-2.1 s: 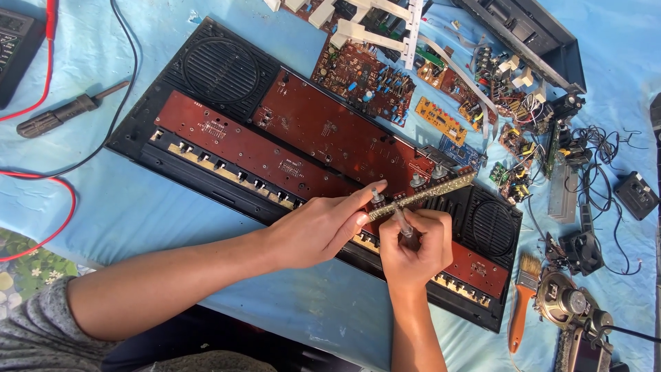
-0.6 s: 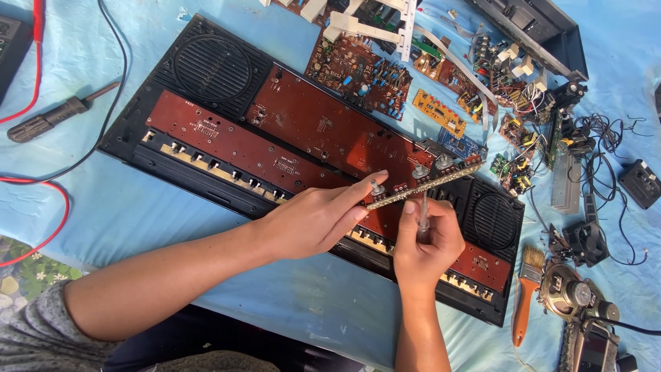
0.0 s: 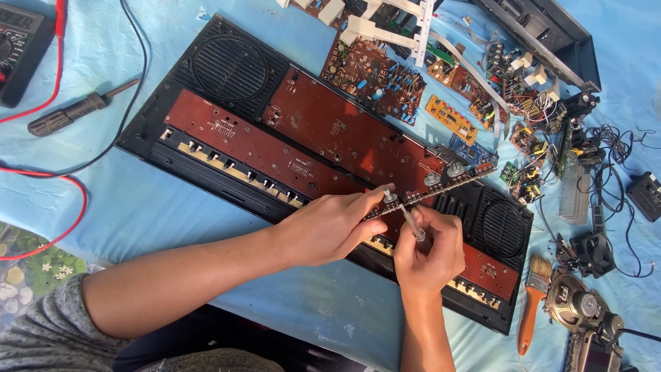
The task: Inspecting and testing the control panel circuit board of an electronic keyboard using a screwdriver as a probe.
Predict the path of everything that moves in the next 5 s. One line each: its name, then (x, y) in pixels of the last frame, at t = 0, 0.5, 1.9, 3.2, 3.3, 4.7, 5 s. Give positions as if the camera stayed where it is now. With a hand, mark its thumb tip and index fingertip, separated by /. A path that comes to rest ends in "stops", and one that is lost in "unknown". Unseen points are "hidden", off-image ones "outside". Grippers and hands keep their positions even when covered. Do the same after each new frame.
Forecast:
long narrow circuit board with knobs: (432, 191) (444, 206) (451, 205) (451, 209) (447, 202) stops
small clear-handled screwdriver: (412, 222) (451, 223) (451, 222) (460, 225) (448, 219) (448, 221) (455, 217)
right hand: (421, 209)/(418, 213) (436, 213)/(432, 218) (428, 216)/(424, 227) (437, 220)/(434, 227) (429, 215)/(426, 221) (423, 215)/(422, 224) (434, 214)/(435, 220)

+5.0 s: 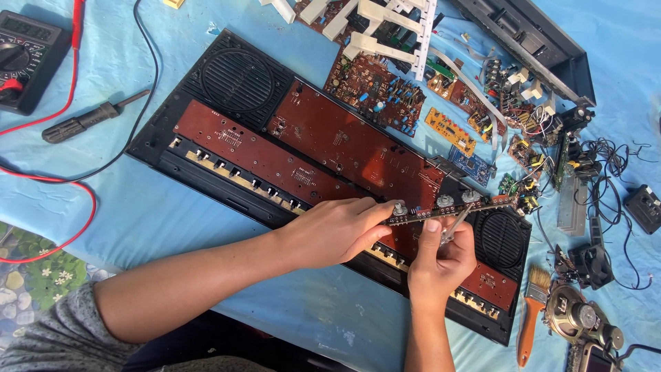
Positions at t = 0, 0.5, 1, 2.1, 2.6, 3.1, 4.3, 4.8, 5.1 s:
small clear-handled screwdriver: (455, 224) (439, 229) (440, 231) (448, 220) (439, 226) (445, 237) (454, 223) (471, 232) (454, 226)
right hand: (435, 222)/(435, 227) (428, 219)/(427, 225) (431, 220)/(430, 228) (433, 220)/(436, 222) (427, 215)/(431, 227) (434, 217)/(434, 222) (424, 222)/(423, 230) (433, 226)/(440, 247) (421, 224)/(428, 243)

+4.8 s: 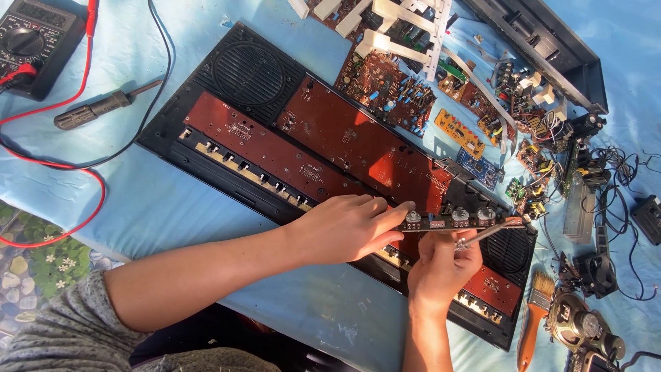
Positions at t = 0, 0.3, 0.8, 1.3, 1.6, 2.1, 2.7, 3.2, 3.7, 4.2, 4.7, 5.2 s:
small clear-handled screwdriver: (478, 237) (461, 230) (460, 227) (459, 227) (452, 225) (457, 226) (459, 227) (464, 230) (474, 236) (430, 255) (462, 250) (466, 236)
right hand: (440, 229)/(446, 250) (427, 226)/(434, 245) (426, 229)/(431, 239) (429, 225)/(430, 231) (420, 222)/(425, 237) (427, 224)/(432, 238) (430, 221)/(431, 238) (440, 223)/(440, 241) (445, 225)/(444, 240) (446, 233)/(437, 243) (437, 235)/(442, 243) (433, 221)/(432, 221)

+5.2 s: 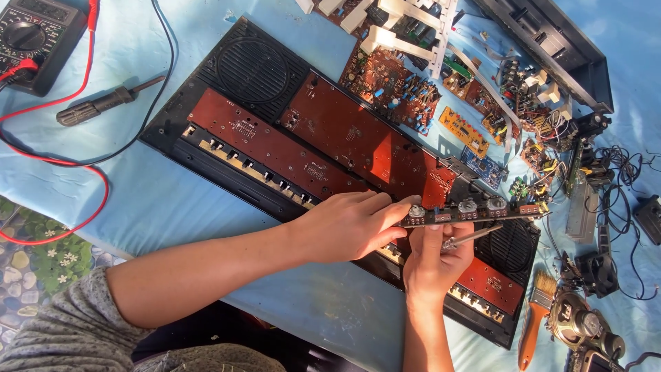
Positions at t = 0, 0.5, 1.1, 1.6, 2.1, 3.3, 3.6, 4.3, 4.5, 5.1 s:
long narrow circuit board with knobs: (468, 215) (462, 216) (458, 211) (467, 221) (465, 220) (457, 185) (443, 169) (439, 172) (429, 157) (430, 174)
small clear-handled screwdriver: (471, 237) (479, 234) (459, 226) (482, 238) (464, 234) (503, 247) (517, 262) (497, 259) (497, 249) (497, 218)
left hand: (403, 232)/(417, 202) (403, 231)/(414, 205) (398, 234)/(409, 198) (403, 239)/(416, 205) (400, 238)/(413, 204) (393, 212)/(400, 193) (380, 192)/(396, 194) (370, 187)/(390, 193) (367, 181)/(386, 186) (368, 184)/(388, 193)
right hand: (438, 220)/(437, 220) (443, 221)/(444, 224) (428, 218)/(427, 230) (451, 229)/(453, 247) (435, 223)/(434, 248) (464, 233)/(454, 243) (488, 238)/(461, 247) (482, 231)/(457, 237) (419, 255)/(409, 274) (480, 209)/(471, 193)

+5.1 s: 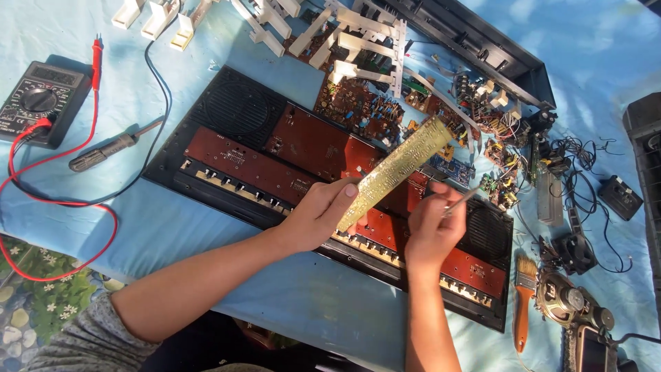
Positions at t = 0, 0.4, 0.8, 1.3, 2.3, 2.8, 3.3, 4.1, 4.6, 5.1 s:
long narrow circuit board with knobs: (397, 170) (410, 208) (410, 210) (407, 210) (405, 167) (406, 174) (402, 168) (395, 152) stops
small clear-handled screwdriver: (460, 202) (421, 221) (413, 221) (448, 219) (435, 221) (399, 208) (384, 220) (358, 224) (377, 219) (377, 219)
left hand: (345, 186)/(364, 192) (363, 206)/(381, 235) (366, 205)/(374, 243) (353, 205)/(382, 237) (359, 212)/(379, 197) (342, 211)/(383, 196) (329, 210)/(381, 190) (327, 200)/(377, 183) stops
right hand: (444, 195)/(436, 184) (409, 217)/(399, 225) (405, 217)/(398, 229) (446, 229)/(424, 224) (425, 227)/(411, 219) (398, 217)/(399, 211) (378, 216)/(380, 209) (367, 223)/(366, 217) (380, 217)/(380, 211) (378, 219)/(379, 212)

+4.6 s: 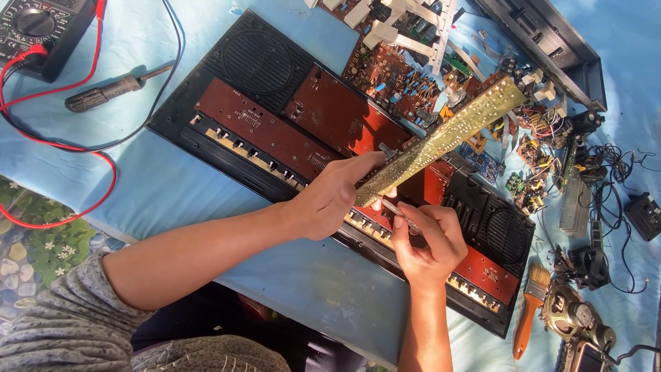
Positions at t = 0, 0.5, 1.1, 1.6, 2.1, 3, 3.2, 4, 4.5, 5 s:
long narrow circuit board with knobs: (439, 144) (441, 144) (440, 148) (434, 145) (436, 144) (428, 141) (429, 139) (427, 139) (419, 138) (421, 138)
small clear-handled screwdriver: (398, 213) (398, 214) (396, 212) (393, 209) (396, 211) (387, 208) (387, 208) (387, 206) (385, 220) (391, 206)
left hand: (348, 187)/(403, 173) (348, 185)/(401, 171) (345, 183)/(397, 169) (346, 182)/(397, 168) (345, 178)/(395, 165) (341, 174)/(391, 159) (347, 181)/(397, 160) (352, 169)/(400, 157) (354, 169)/(400, 160) (354, 166)/(398, 148)
right hand: (402, 211)/(403, 206) (399, 213)/(402, 206) (396, 213)/(402, 206) (396, 211)/(402, 205) (398, 213)/(406, 207) (390, 213)/(395, 204) (388, 212)/(393, 203) (391, 212)/(396, 204) (389, 219)/(393, 211) (392, 209)/(397, 202)

